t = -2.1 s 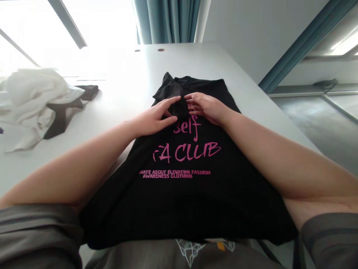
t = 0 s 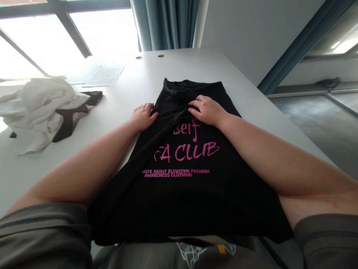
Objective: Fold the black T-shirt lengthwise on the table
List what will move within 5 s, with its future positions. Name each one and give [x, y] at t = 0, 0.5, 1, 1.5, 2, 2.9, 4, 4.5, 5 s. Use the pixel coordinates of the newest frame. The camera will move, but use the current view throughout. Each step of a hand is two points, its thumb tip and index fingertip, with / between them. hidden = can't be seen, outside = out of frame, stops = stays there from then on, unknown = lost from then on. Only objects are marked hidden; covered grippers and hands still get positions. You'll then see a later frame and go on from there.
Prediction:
left hand: [156, 114]/[156, 108] [156, 114]/[157, 108] [156, 114]/[157, 108] [157, 114]/[157, 108] [156, 113]/[156, 108] [156, 113]/[155, 108] [156, 169]/[149, 162] [106, 197]/[118, 190] [146, 231]/[154, 205]
right hand: [186, 109]/[188, 104] [186, 110]/[187, 100] [190, 105]/[195, 110] [190, 112]/[185, 107] [191, 112]/[184, 107] [192, 112]/[187, 103] [196, 105]/[192, 99] [176, 88]/[172, 84] [170, 92]/[171, 89]

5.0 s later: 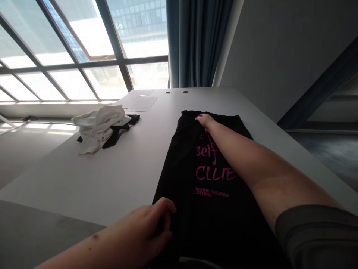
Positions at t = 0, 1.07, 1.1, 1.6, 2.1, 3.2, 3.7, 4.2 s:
left hand: [167, 239]/[174, 218] [119, 256]/[120, 265] [124, 260]/outside outside/[170, 234] [172, 257]/[174, 249] [174, 110]/[175, 110] [186, 115]/[183, 116] [185, 120]/[184, 116]

